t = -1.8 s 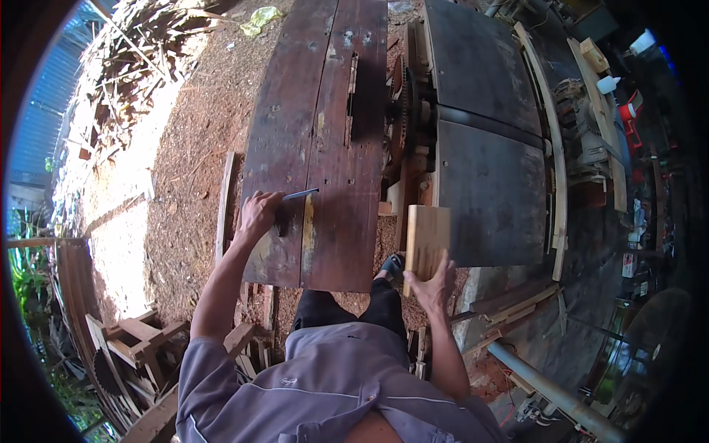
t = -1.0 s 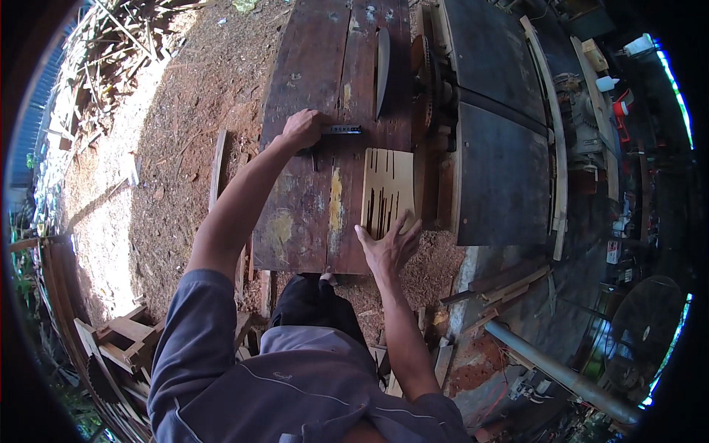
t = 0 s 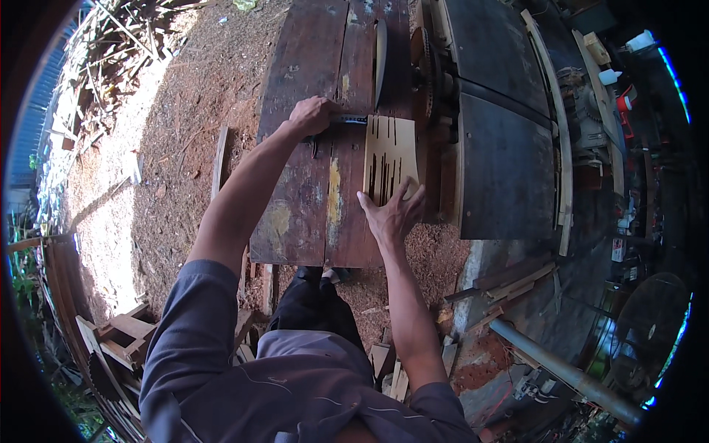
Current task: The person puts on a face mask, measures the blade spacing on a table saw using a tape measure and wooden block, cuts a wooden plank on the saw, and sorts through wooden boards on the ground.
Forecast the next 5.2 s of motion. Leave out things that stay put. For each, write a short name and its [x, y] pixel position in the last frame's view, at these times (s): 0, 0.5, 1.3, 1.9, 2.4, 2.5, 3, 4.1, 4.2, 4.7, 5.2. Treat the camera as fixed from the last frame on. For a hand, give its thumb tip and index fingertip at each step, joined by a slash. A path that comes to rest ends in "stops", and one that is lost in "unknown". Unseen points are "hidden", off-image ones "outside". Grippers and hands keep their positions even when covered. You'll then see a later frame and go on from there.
slotted wooden block: [391, 159] [389, 153] [389, 146] [389, 140] [390, 140] [390, 138] [392, 129] [391, 125] [389, 127] [390, 124] [392, 122]
right hand: [362, 195]/[410, 177] [362, 188]/[409, 170] [362, 182]/[407, 163] [362, 176]/[409, 158] [362, 177]/[409, 161] [362, 175]/[410, 158] [363, 164]/[409, 149] [365, 160]/[410, 145] [363, 163]/[408, 148] [365, 158]/[409, 142] [366, 155]/[410, 141]

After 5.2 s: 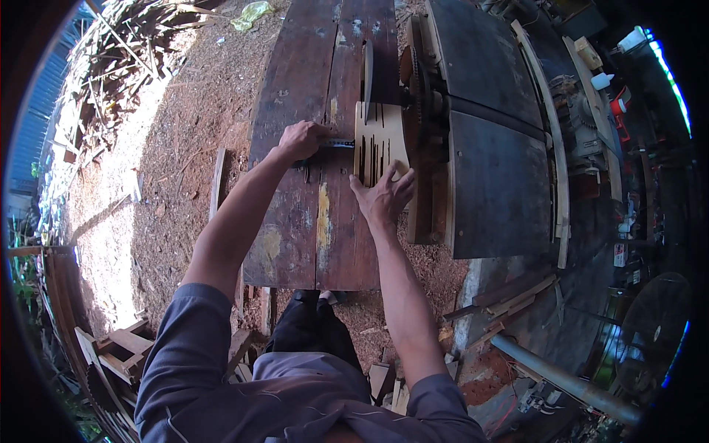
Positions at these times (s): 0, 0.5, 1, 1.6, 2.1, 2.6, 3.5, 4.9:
slotted wooden block: [380, 144] [379, 144] [380, 164] [375, 198] [375, 197] [373, 195] [380, 182] [371, 178]
left hand: [323, 138]/[328, 135] [321, 137]/[327, 135] [321, 137]/[326, 134] [318, 135]/[322, 133] [319, 136]/[322, 134] [316, 135]/[320, 134] [320, 136]/[326, 133] [308, 140]/[332, 135]
right hand: [354, 179]/[398, 162] [353, 179]/[397, 162] [353, 203]/[397, 183] [352, 240]/[394, 220] [350, 239]/[394, 220] [347, 236]/[393, 219] [354, 221]/[397, 204] [347, 218]/[391, 198]

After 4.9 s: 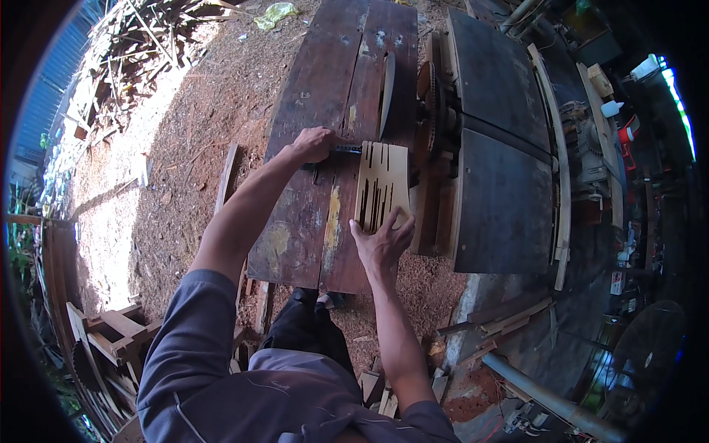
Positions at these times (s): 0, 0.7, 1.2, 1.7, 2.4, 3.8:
slotted wooden block: [383, 186] [384, 181] [383, 178] [384, 173] [384, 166] [386, 154]
right hand: [357, 223]/[401, 208] [357, 218]/[400, 203] [356, 214]/[399, 199] [358, 208]/[400, 194] [357, 201]/[400, 187] [359, 188]/[402, 173]

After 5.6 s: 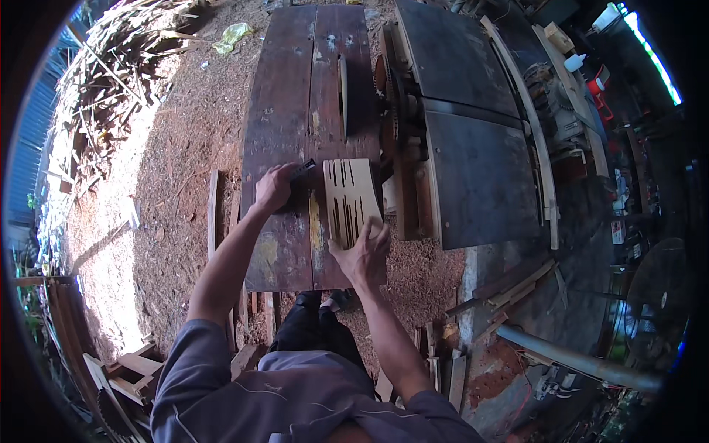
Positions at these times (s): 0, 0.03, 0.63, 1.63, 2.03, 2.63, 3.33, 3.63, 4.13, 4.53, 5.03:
slotted wooden block: [351, 202] [351, 206] [330, 208] [307, 182] [303, 177] [304, 163] stops
blue and black tape measure: [285, 190] [284, 194] [269, 240] [267, 237] [264, 235] [289, 266] [537, 274] [576, 217] [600, 169] [606, 157] hidden
left hand: [286, 177]/[297, 166] [284, 182]/[293, 171] [264, 235]/[265, 228] [261, 235]/[259, 232] [261, 235]/[258, 231] [275, 241]/[277, 248] [427, 277]/[420, 272] [426, 235]/[426, 244] [440, 246]/[440, 254] [453, 238]/[453, 248] [461, 259]/[457, 262]
right hand: [334, 238]/[373, 215] [334, 245]/[373, 222] [343, 236]/[337, 235] [320, 209]/[309, 218] [314, 206]/[307, 222] [288, 264]/[295, 257] [546, 274]/[535, 271] [584, 218]/[577, 222] [602, 163]/[601, 172] [604, 160]/[603, 168] [478, 280]/[473, 281]

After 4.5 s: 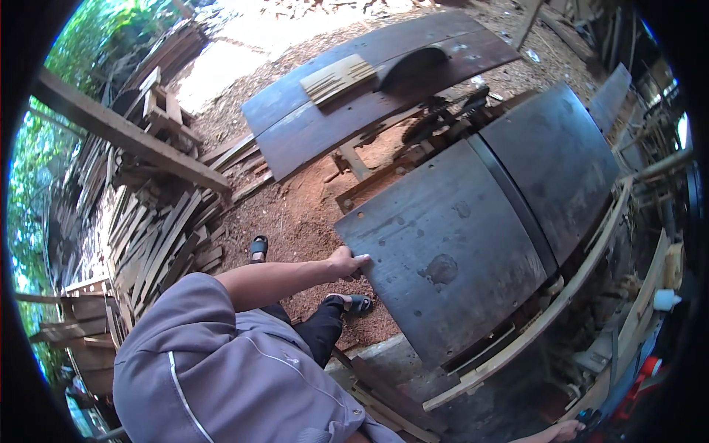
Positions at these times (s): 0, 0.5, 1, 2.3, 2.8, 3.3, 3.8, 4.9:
long wooden plank with grey edge: hidden [271, 174] [271, 174] [271, 191] [245, 191] [223, 171] [251, 178] [300, 178]
left hand: [369, 256]/[362, 267] [353, 281]/[353, 284] [219, 228]/[218, 224] [245, 213]/[243, 211] [217, 206]/[223, 204] [206, 166]/[214, 168] [216, 172]/[227, 173] [248, 197]/[257, 172]
right hand: [582, 419]/[572, 427] [302, 254]/[305, 259] [256, 266]/[264, 272] [257, 197]/[257, 209] [230, 199]/[230, 206] [187, 217]/[211, 209] [198, 271]/[209, 282] [217, 213]/[237, 224]

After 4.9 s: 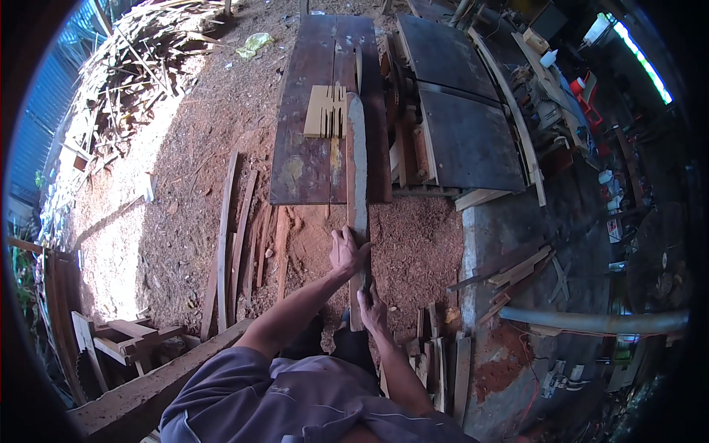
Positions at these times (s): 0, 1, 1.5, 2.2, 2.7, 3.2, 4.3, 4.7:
long wooden plank with grey edge: [358, 205] [355, 181] [353, 176] [355, 163] [355, 150] [354, 141] [353, 127] [351, 121]
left hand: [370, 246]/[346, 227] [357, 279]/[345, 259] [351, 290]/[349, 267] [349, 277]/[351, 252] [349, 265]/[351, 239] [346, 251]/[350, 224] unknown
right hand: [358, 292]/[373, 280] [360, 264]/[372, 251] [358, 252]/[369, 240] [357, 234]/[369, 223] [356, 223]/[368, 212] [355, 207]/[367, 198] [355, 220]/[368, 222] [354, 208]/[365, 214]

